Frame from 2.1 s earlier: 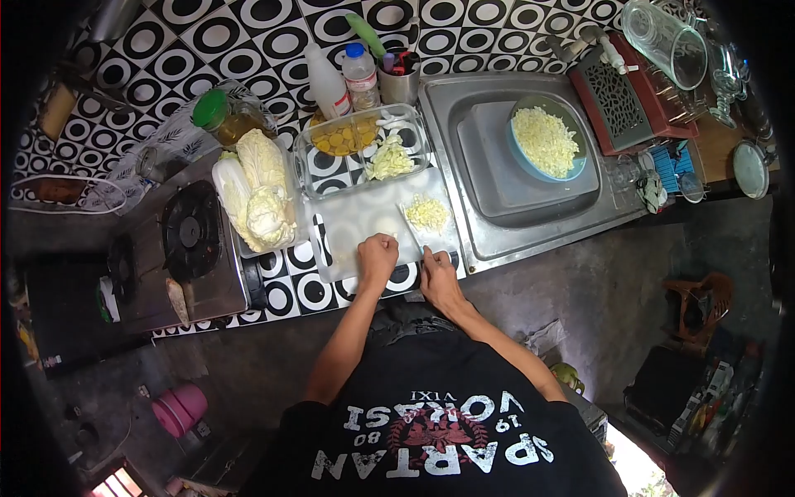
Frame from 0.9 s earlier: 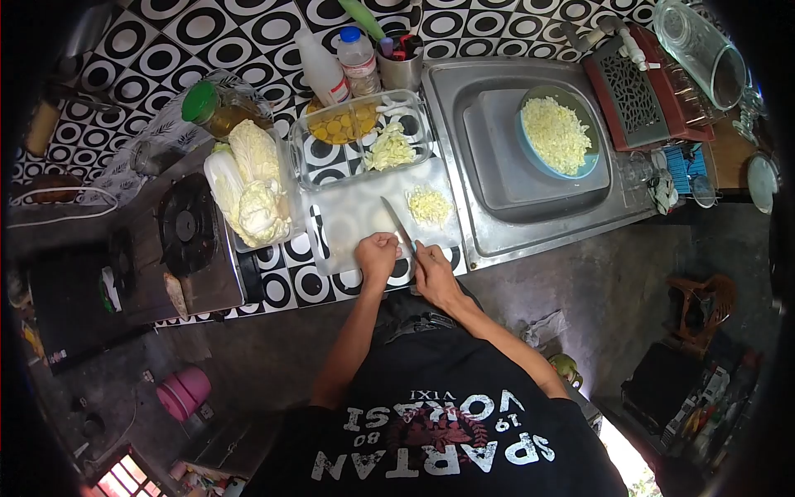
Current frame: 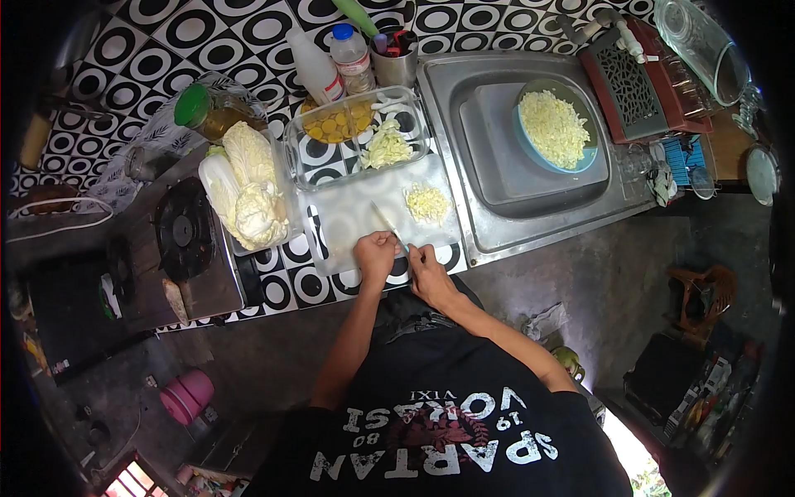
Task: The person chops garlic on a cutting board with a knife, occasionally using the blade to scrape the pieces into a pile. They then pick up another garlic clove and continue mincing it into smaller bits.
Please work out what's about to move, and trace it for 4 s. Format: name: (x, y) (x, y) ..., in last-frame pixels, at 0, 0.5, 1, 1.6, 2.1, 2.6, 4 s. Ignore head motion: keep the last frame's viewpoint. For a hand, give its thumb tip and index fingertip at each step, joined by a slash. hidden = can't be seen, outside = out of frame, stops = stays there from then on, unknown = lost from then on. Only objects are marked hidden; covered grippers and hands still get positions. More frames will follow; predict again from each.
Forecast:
kitchen knife with light blue handle: (397, 237) (397, 235) (401, 236) (399, 238) (397, 241) (391, 237) (417, 233)
left hand: (392, 236)/(393, 235) (392, 236)/(393, 236) (393, 235)/(394, 235) (388, 239)/(388, 237) (389, 239)/(390, 237) (390, 238)/(389, 237) (409, 241)/(411, 229)

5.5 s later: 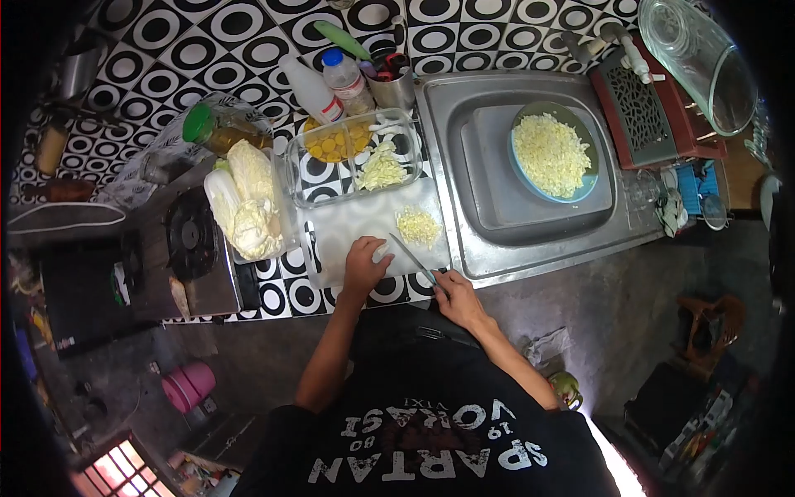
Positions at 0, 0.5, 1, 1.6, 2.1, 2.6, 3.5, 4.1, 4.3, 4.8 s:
kitchen knife with light blue handle: (420, 266) (404, 269) (402, 273) (392, 248) (392, 254) (391, 248) (383, 250) (380, 251) (380, 251) (376, 244)
small sliced garlic clove: (384, 250) (386, 248) (388, 250) (386, 248) (380, 251) (375, 254) (373, 259) (371, 261) hidden hidden
left hand: (388, 255)/(387, 244) (384, 253)/(385, 249) (381, 253)/(385, 250) (382, 254)/(385, 251) (382, 253)/(384, 249) (380, 256)/(380, 247) (378, 255)/(380, 251) stops
right hand: (437, 289)/(433, 272) (416, 302)/(414, 284) (411, 308)/(409, 287) (406, 279)/(403, 259) (402, 288)/(400, 267) (404, 281)/(401, 258) (399, 281)/(395, 261) (396, 283)/(394, 269) (394, 283)/(393, 269) (391, 280)/(389, 254)

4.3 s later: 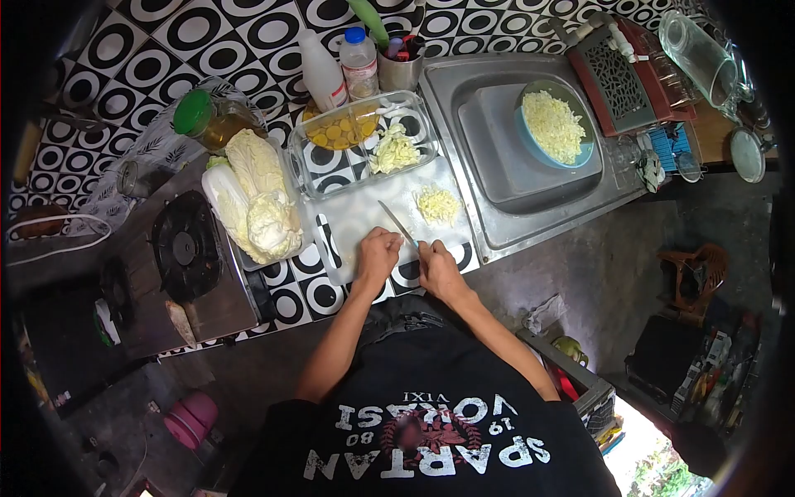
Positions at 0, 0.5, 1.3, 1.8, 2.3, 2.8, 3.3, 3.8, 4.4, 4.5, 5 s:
kitchen knife with light blue handle: (406, 234) (399, 228) (404, 240) (402, 233) (423, 225) (446, 228) (466, 248) (450, 235) (486, 247) (484, 249) (459, 234)
left hand: (400, 241)/(399, 237) (399, 241)/(400, 238) (391, 253)/(390, 247) (400, 258)/(398, 248) (370, 258)/(372, 251) (436, 269)/(447, 235) (423, 243)/(427, 199) (444, 259)/(464, 228) (428, 236)/(435, 205) (422, 230)/(431, 208) (404, 216)/(407, 197)
right hand: (425, 264)/(423, 249) (419, 262)/(413, 236) (422, 277)/(417, 252) (418, 266)/(413, 241) (436, 254)/(435, 234) (450, 243)/(445, 232) (474, 266)/(467, 256) (467, 256)/(464, 243) (501, 279)/(503, 266) (495, 277)/(497, 265) (471, 259)/(472, 247)

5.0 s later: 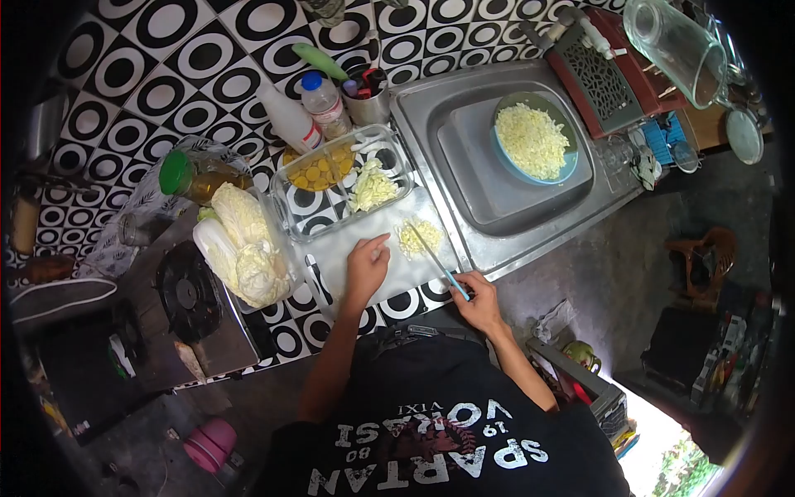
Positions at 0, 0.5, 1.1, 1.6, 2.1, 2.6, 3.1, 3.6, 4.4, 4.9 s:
kitchen knife with light blue handle: (441, 266) (445, 271) (437, 280) (432, 283) (423, 282) (421, 280) (427, 280) (422, 285) (419, 289) (416, 292)
small garlic clove piece: hidden hidden (397, 245) (387, 264) (387, 265) (382, 265) (386, 266) stops
left hand: (386, 252)/(387, 233) (391, 243)/(394, 239) (392, 250)/(393, 244) (383, 270)/(381, 266) (380, 271)/(383, 270) (379, 271)/(382, 268) (379, 273)/(383, 267) (378, 277)/(377, 261) (386, 277)/(382, 267) (386, 279)/(382, 268)
right hand: (454, 290)/(454, 278) (461, 295)/(460, 284) (455, 303)/(455, 292) (450, 307)/(449, 296) (452, 301)/(446, 289) (454, 295)/(446, 284) (453, 292)/(445, 283) (438, 309)/(437, 298) stops

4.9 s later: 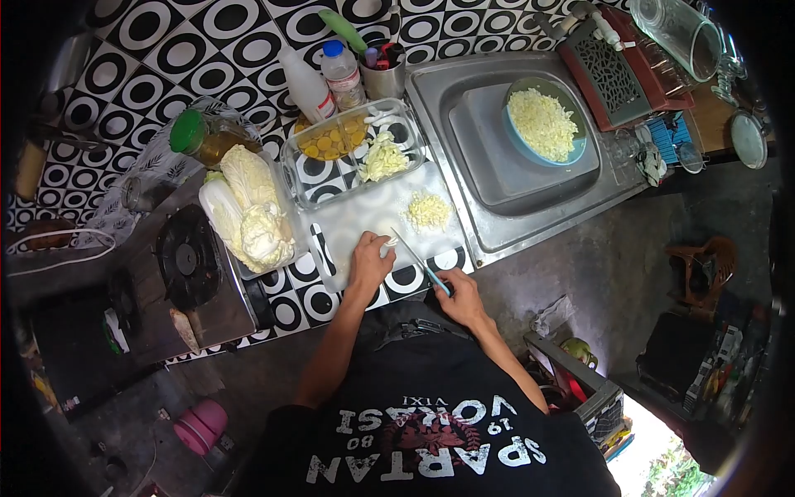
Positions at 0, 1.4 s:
right hand: (440, 287)/(439, 275) (430, 289)/(421, 273)

